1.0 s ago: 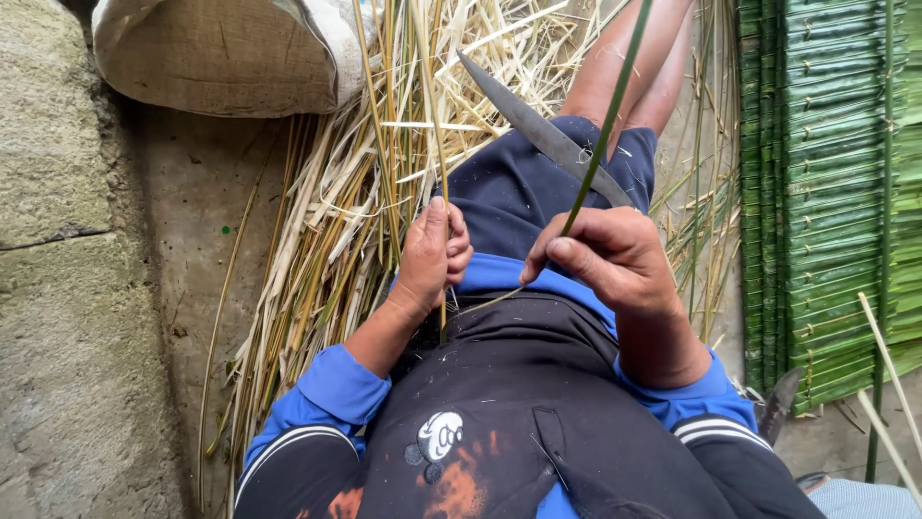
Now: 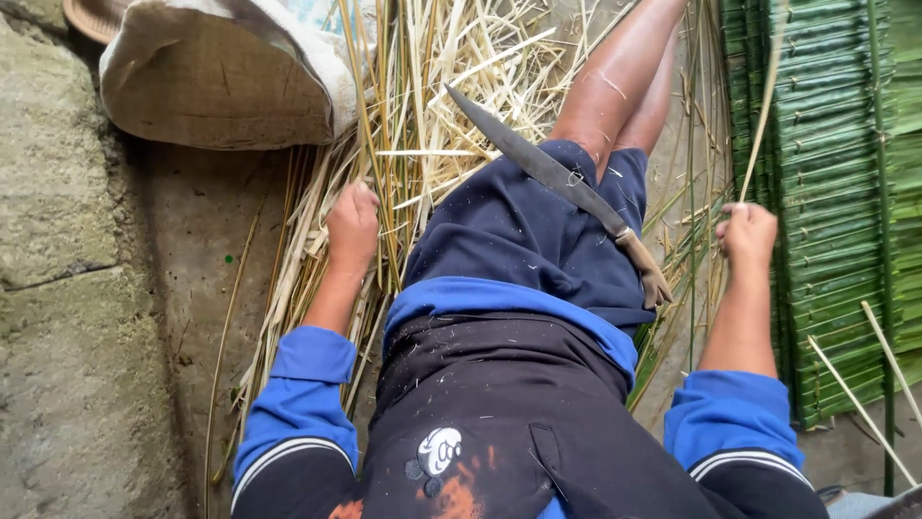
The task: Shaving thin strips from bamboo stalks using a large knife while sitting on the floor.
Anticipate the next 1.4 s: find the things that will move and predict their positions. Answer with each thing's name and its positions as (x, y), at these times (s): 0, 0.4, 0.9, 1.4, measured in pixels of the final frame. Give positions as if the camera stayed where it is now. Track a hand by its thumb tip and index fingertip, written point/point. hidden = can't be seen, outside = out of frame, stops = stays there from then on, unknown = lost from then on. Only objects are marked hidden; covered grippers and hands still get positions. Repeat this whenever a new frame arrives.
large knife with wooden handle: (569, 186) (569, 186) (577, 193) (584, 139)
thin green bamboo strip: (764, 108) (724, 237) hidden hidden
yellowish split bamboo strips: (360, 98) (366, 112) (359, 74) (361, 74)
left hand: (361, 190)/(376, 204) (397, 238)/(391, 235) (394, 181)/(396, 171) (405, 174)/(410, 159)
right hand: (741, 213)/(724, 208) (709, 239)/(723, 234) (586, 210)/(601, 200) (587, 158)/(584, 186)

